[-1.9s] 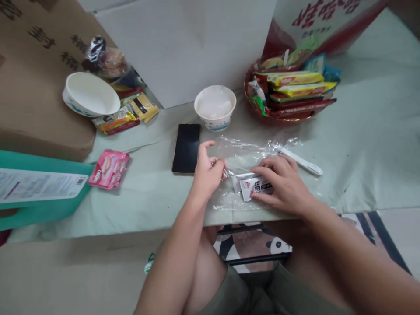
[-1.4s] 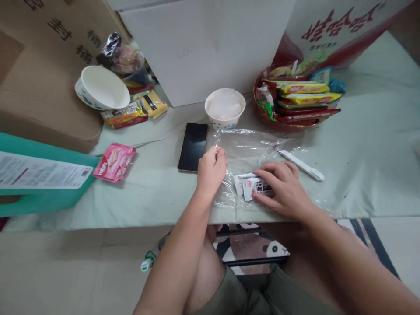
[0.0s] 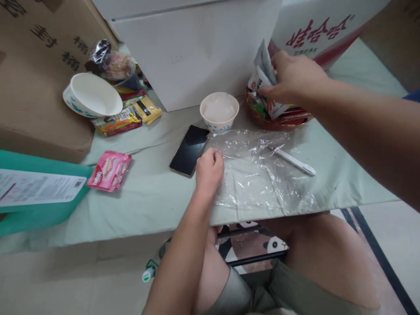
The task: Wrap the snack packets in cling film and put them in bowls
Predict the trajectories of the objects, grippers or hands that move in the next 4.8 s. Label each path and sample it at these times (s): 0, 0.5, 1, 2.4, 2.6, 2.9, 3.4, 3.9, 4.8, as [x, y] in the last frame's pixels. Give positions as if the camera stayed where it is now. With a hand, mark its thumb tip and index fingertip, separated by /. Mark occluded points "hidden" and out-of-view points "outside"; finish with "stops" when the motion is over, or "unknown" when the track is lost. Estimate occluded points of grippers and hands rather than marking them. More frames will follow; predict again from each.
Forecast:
white snack packets: [268, 81] [264, 81] [263, 87] [267, 92] stops
clear cling film sheet: [259, 171] [262, 171] [263, 174] [260, 178] [254, 178] [251, 175] [261, 173] [258, 176] [259, 177]
left hand: [217, 153]/[222, 160] [218, 154]/[224, 160] [220, 154]/[226, 160] [221, 155]/[225, 162] [227, 158]/[230, 160] [219, 152]/[222, 151] [219, 147]/[220, 159] [213, 174]/[205, 158] [214, 185]/[210, 190]
right hand: [258, 95]/[275, 70] [260, 93]/[273, 77] [259, 92]/[278, 83] [282, 84]/[281, 57] [285, 158]/[285, 147] [287, 161]/[286, 152] [240, 221]/[230, 216] [241, 220]/[237, 223] [303, 186]/[296, 176]

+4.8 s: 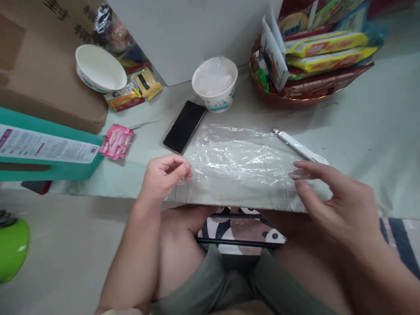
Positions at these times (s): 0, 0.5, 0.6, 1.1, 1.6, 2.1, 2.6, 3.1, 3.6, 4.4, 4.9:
clear cling film sheet: [241, 164] [240, 169] [240, 170] [245, 171] [246, 174] [241, 180] [242, 181] [238, 184] [263, 224] [271, 138] [261, 144]
left hand: [191, 166]/[188, 170] [195, 164]/[192, 167] [196, 164]/[192, 165] [199, 142]/[196, 147] [197, 161]/[193, 163] [204, 168]/[199, 163] [202, 165]/[200, 165] [202, 169]/[201, 166] [212, 176]/[236, 168] [259, 137]/[255, 135] [251, 137]/[248, 142]
right hand: [295, 181]/[290, 168] [290, 178]/[284, 180] [295, 173]/[288, 184] [299, 159]/[300, 165] [304, 154]/[304, 165] [287, 158]/[285, 160] [294, 151]/[295, 141] [224, 211]/[213, 203] [250, 193]/[260, 184] [293, 140]/[289, 148] [271, 141]/[272, 145]

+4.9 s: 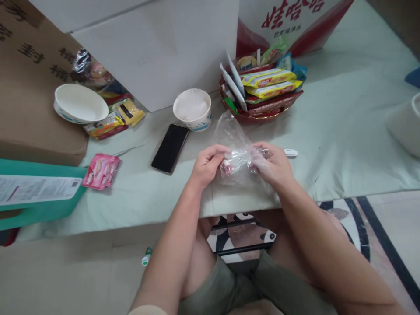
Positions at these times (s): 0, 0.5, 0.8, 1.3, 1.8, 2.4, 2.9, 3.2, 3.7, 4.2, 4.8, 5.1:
clear cling film sheet: [239, 157] [248, 164] [243, 156] [237, 151] [232, 157] [238, 161] [233, 165] [240, 157] [237, 155] [235, 158] [235, 164] [240, 162]
left hand: [230, 153]/[228, 156] [225, 153]/[227, 153] [214, 150]/[223, 148] [229, 156]/[229, 151] [221, 154]/[218, 152] [223, 155]/[217, 154] [220, 148]/[220, 162] [221, 163]/[221, 157] [219, 158]/[222, 153] [235, 161]/[238, 149] [228, 161]/[233, 148] [220, 158]/[224, 152]
right hand: [246, 154]/[248, 157] [264, 140]/[266, 136] [274, 134]/[265, 129] [251, 149]/[261, 130] [245, 150]/[242, 152] [251, 154]/[250, 154] [243, 159]/[261, 166] [256, 154]/[263, 149] [244, 161]/[252, 164] [241, 161]/[235, 160] [234, 169]/[237, 169] [238, 163]/[242, 164]

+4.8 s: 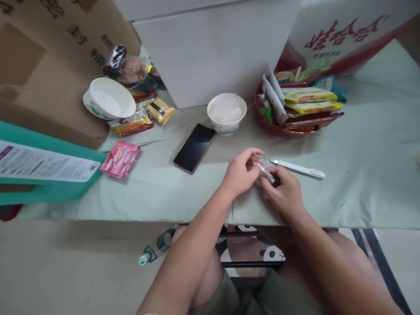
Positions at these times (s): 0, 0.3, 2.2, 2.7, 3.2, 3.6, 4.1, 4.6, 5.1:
clear cling film sheet: [264, 171] [273, 171] hidden hidden hidden hidden hidden hidden hidden
yellow snack packets: [159, 110] [159, 110] [159, 110] [159, 110] [159, 110] [156, 115] [185, 98] [258, 164] [248, 156]
clear cling film sheet: [159, 110] [159, 110] [159, 110] [159, 110] [159, 110] [156, 115] [183, 99] [261, 165] [251, 156]
white utility knife: [298, 168] [298, 168] [298, 168] [298, 168] [298, 168] hidden hidden hidden [308, 157]
left hand: [256, 168]/[263, 155] [249, 163]/[255, 158] [230, 165]/[233, 164] [216, 161]/[217, 163] [221, 155]/[219, 153] [180, 148]/[175, 149] [173, 143]/[178, 141] [257, 155]/[252, 152] [248, 160]/[243, 142]
right hand: [262, 177]/[264, 177] [271, 171]/[275, 173] [211, 106]/[215, 106] [210, 92]/[214, 93] [196, 93]/[199, 99] [157, 128]/[152, 112] [174, 113]/[175, 98] [283, 172]/[277, 166] [304, 164]/[299, 162]

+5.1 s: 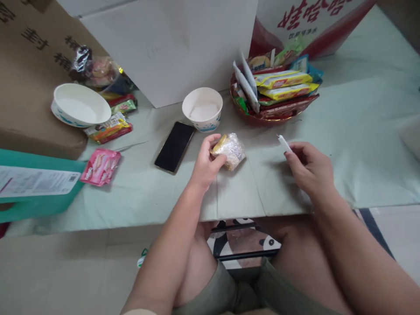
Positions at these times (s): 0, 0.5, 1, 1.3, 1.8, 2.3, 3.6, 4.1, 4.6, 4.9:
yellow snack packets: [228, 151] [229, 147] [231, 153] [222, 148] [232, 157] [234, 158] [232, 166] [228, 162] [228, 166] [233, 177]
clear cling film sheet: [231, 151] [232, 147] [233, 153] [231, 150] [248, 164] [252, 162] [253, 165] [247, 170] [251, 170] [251, 172]
white utility knife: [286, 146] [250, 155] [275, 146] [275, 158] stops
left hand: [226, 156]/[220, 137] [227, 150]/[219, 140] [230, 153]/[226, 147] [239, 167]/[244, 168] [237, 161]/[235, 154] [236, 158]/[232, 157] [222, 155]/[212, 158] [204, 146]/[196, 143] [198, 150]/[196, 155] [213, 151]/[203, 164]
right hand: [284, 154]/[280, 152] [258, 162]/[249, 159] [277, 151]/[274, 146] [250, 167]/[245, 154] [264, 166]/[263, 170] [271, 166]/[268, 167] [276, 163]/[275, 164] [289, 169]/[292, 154] [281, 147]/[276, 146] [279, 170]/[271, 166]

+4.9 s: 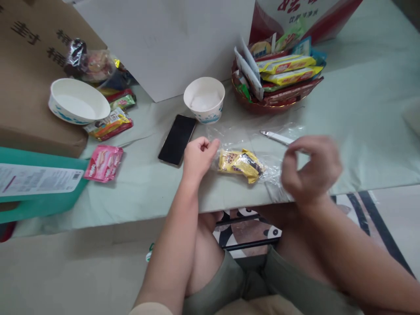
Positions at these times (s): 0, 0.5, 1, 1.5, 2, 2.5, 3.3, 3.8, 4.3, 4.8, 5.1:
yellow snack packets: [240, 164] [239, 162] [238, 165] [237, 164] [275, 143] outside [256, 31] [258, 50] [263, 53] stops
clear cling film sheet: [256, 159] [240, 154] [238, 169] [232, 173] [226, 159] [229, 166] [228, 164] [229, 164] [222, 165] [214, 157] [204, 153]
left hand: [217, 140]/[208, 154] [202, 134]/[200, 148] [198, 130]/[202, 144] [224, 158]/[220, 164] [197, 137]/[194, 140] [195, 140]/[190, 145] [195, 138]/[191, 144] [196, 137]/[193, 143] [194, 135]/[188, 143] [168, 130]/[179, 142] [156, 128]/[167, 139]
right hand: [287, 153]/[279, 148] [245, 168]/[252, 150] [230, 208]/[232, 210] [236, 174]/[237, 149] [264, 154]/[265, 137] [293, 33]/outside [237, 37]/[251, 22] [253, 45]/[251, 52] [263, 126]/[269, 109] [246, 149]/[249, 144] [248, 153]/[246, 150]

